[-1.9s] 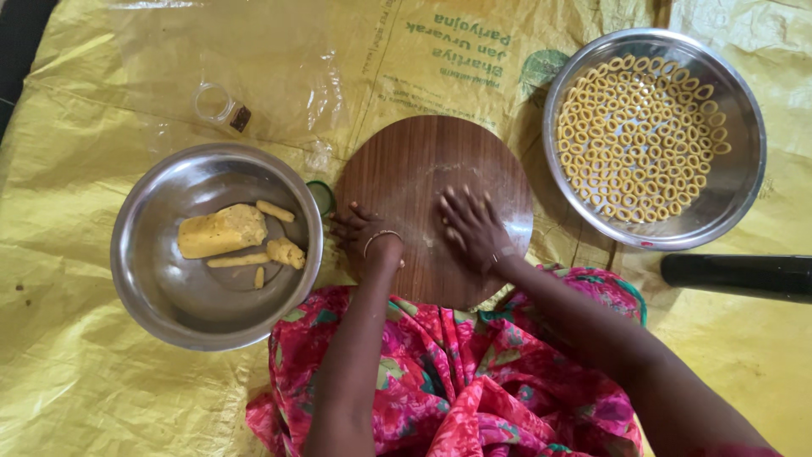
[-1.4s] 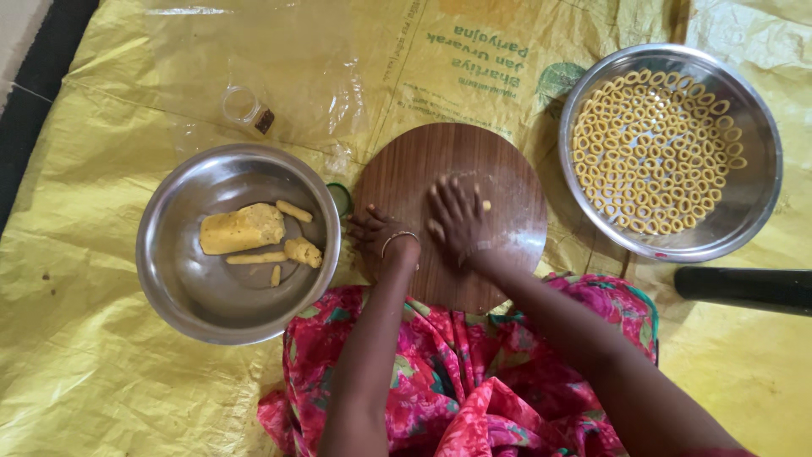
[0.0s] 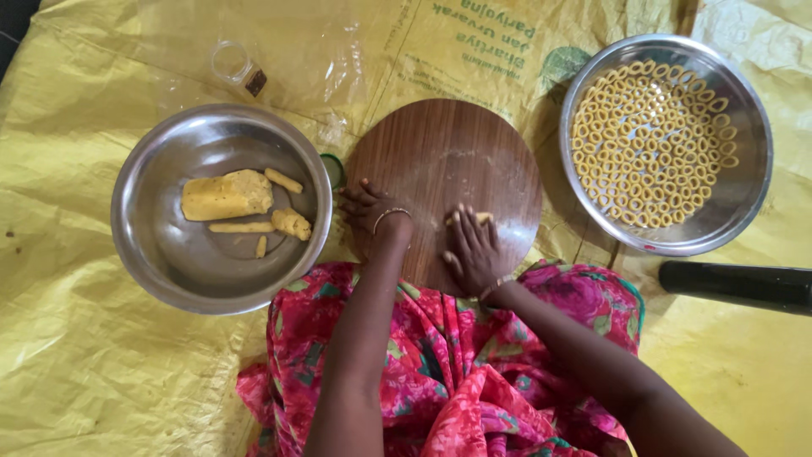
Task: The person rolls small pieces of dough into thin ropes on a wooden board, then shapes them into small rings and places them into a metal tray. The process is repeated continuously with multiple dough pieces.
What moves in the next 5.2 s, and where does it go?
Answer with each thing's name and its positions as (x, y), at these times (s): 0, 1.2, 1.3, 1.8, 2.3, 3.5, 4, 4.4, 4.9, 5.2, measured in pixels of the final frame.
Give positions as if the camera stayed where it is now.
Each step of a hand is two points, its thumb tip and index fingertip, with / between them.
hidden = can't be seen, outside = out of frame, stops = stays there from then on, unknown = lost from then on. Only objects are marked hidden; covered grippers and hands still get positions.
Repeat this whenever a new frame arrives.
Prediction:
small yellow dough piece: (472, 218) (469, 192) (474, 198) (473, 199) (471, 200) (475, 202) (472, 200) (469, 198) (466, 197) (459, 197)
left hand: (385, 200)/(359, 179) (392, 204)/(359, 179) (386, 201)/(358, 179) (397, 206)/(361, 182) (390, 203)/(358, 180) (401, 237)/(359, 182) (403, 239)/(354, 177) (420, 254)/(378, 204) (395, 209)/(341, 187) (386, 214)/(330, 195)
right hand: (446, 252)/(458, 213) (484, 200)/(474, 183) (483, 210)/(477, 189) (450, 125)/(472, 93) (451, 238)/(459, 201) (474, 224)/(477, 202) (439, 174)/(458, 139) (431, 222)/(447, 183) (424, 217)/(438, 179) (465, 209)/(461, 195)

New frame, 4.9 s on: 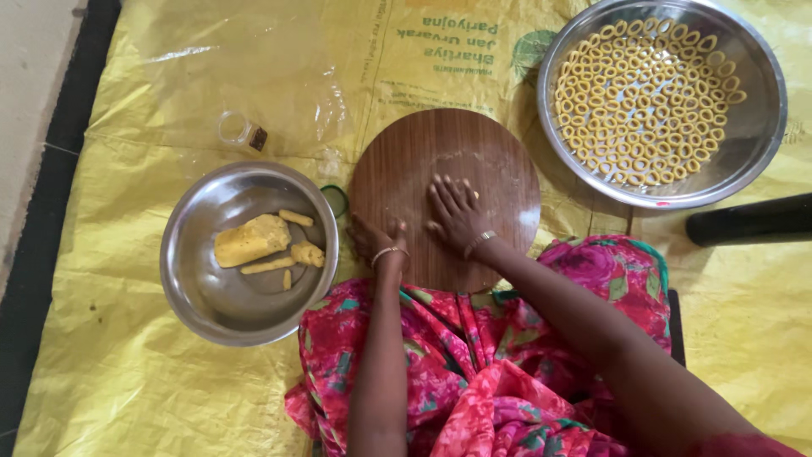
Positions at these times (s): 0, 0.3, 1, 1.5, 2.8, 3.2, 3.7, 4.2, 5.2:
small yellow dough piece: (464, 196) (456, 198) hidden hidden (490, 200) (463, 173) (459, 173) (456, 173) (462, 195)
left hand: (403, 222)/(349, 212) (395, 229)/(342, 222) (409, 241)/(352, 232) stops
right hand: (429, 223)/(434, 185) (464, 207)/(457, 195) (452, 145)/(474, 110) (458, 251)/(470, 211) (475, 213)/(494, 177) (446, 165)/(468, 129) (448, 217)/(454, 176) (443, 179)/(445, 151) (454, 238)/(458, 194)

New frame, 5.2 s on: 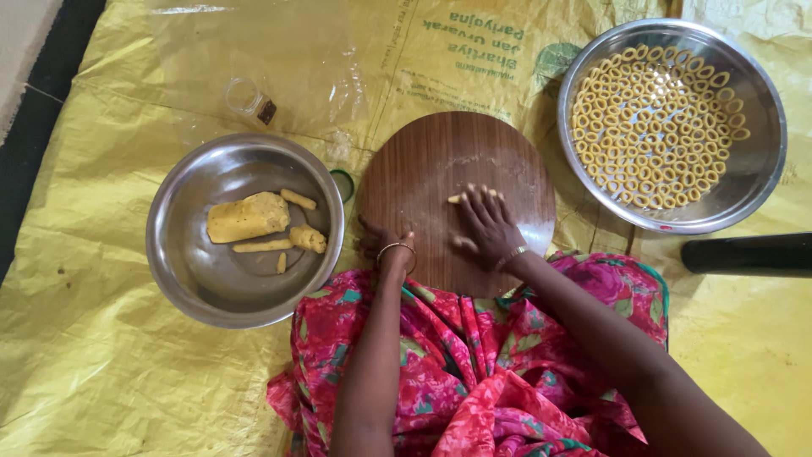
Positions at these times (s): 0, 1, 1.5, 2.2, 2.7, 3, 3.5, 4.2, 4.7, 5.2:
small yellow dough piece: (472, 197) (452, 170) (464, 206) (465, 207) (461, 181) (470, 212) (465, 185) (462, 179) (464, 198) (462, 204)
left hand: (412, 236)/(355, 220) (414, 235)/(356, 221) (413, 237)/(356, 219) (451, 233)/(427, 186) (454, 242)/(420, 188) (457, 245)/(420, 187) (455, 245)/(412, 186) (454, 247)/(412, 186) (445, 249)/(411, 188) (415, 214)/(401, 182)
right hand: (458, 239)/(467, 195) (410, 182)/(425, 137) (455, 246)/(460, 206) (456, 246)/(473, 202) (446, 193)/(467, 151) (469, 252)/(483, 212) (453, 203)/(476, 160) (434, 192)/(452, 150) (438, 226)/(447, 186) (440, 245)/(444, 205)

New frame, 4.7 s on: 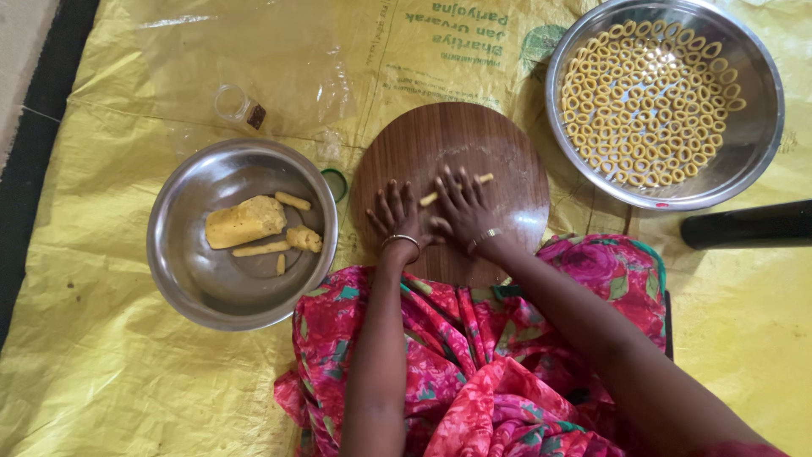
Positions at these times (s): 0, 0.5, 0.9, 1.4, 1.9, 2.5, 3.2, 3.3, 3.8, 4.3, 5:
small yellow dough piece: (457, 189) (455, 195) (446, 174) (455, 201) (446, 183) (440, 176) (443, 196) (442, 181) (453, 200) (445, 169) (459, 198)
left hand: (442, 241)/(404, 182) (410, 208)/(394, 177) (406, 208)/(394, 177) (404, 204)/(389, 172) (404, 191)/(381, 172) (398, 188)/(377, 176) (395, 185)/(374, 173) (395, 185)/(373, 174) (397, 185)/(375, 174) (397, 185)/(374, 173) (407, 192)/(379, 176)
right hand: (433, 219)/(439, 179) (435, 237)/(437, 197) (406, 191)/(413, 151) (424, 254)/(427, 210) (406, 214)/(409, 172) (396, 190)/(392, 154) (440, 211)/(441, 177) (432, 185)/(432, 151) (461, 225)/(468, 188) (448, 165)/(463, 126) (497, 194)/(491, 179)

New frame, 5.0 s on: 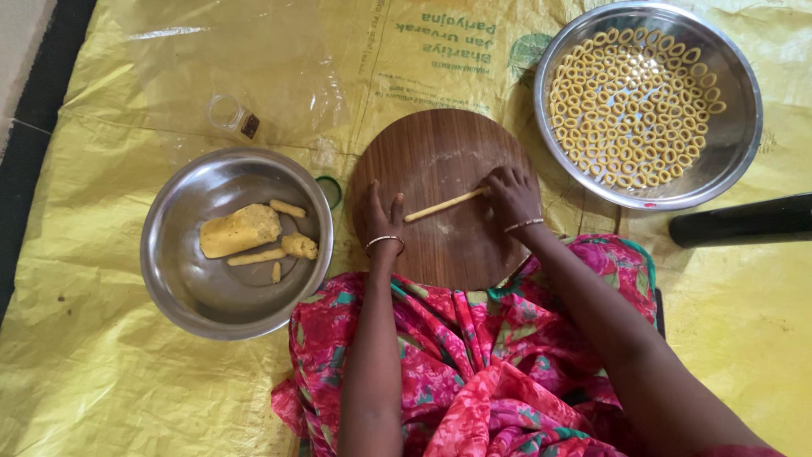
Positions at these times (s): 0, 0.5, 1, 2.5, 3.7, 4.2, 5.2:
small yellow dough piece: (452, 202) (471, 188) (464, 167) (457, 168) (455, 182) (448, 171) (444, 169)
left hand: (401, 197)/(373, 182) (403, 195)/(375, 179) (403, 196)/(374, 178) (403, 191)/(374, 176) (397, 187)/(371, 176) (390, 186)/(370, 178) (366, 188)/(362, 178)
right hand: (489, 197)/(483, 183) (488, 202)/(493, 170) (444, 177)/(465, 135) (409, 194)/(418, 153) (404, 230)/(404, 191) (396, 203)/(390, 168) (382, 206)/(379, 170)

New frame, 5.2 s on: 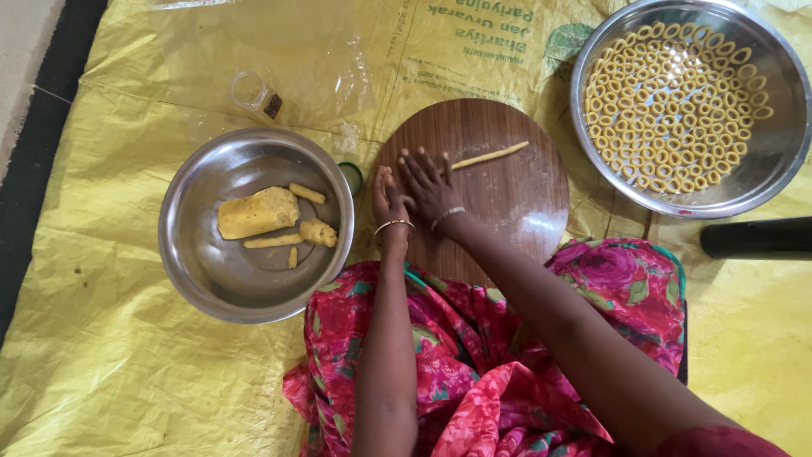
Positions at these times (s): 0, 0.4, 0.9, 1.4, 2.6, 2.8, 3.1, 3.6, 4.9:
small yellow dough piece: (468, 163) (471, 183) (471, 183) (468, 168) (473, 172) (473, 175) (479, 187) stops
right hand: (402, 197)/(402, 159) (408, 225)/(406, 187) (414, 230)/(415, 193) (408, 200)/(413, 161) (416, 199)/(424, 160) (420, 207)/(427, 169) (428, 224)/(434, 187) (434, 234)/(441, 196) (446, 230)/(452, 193)

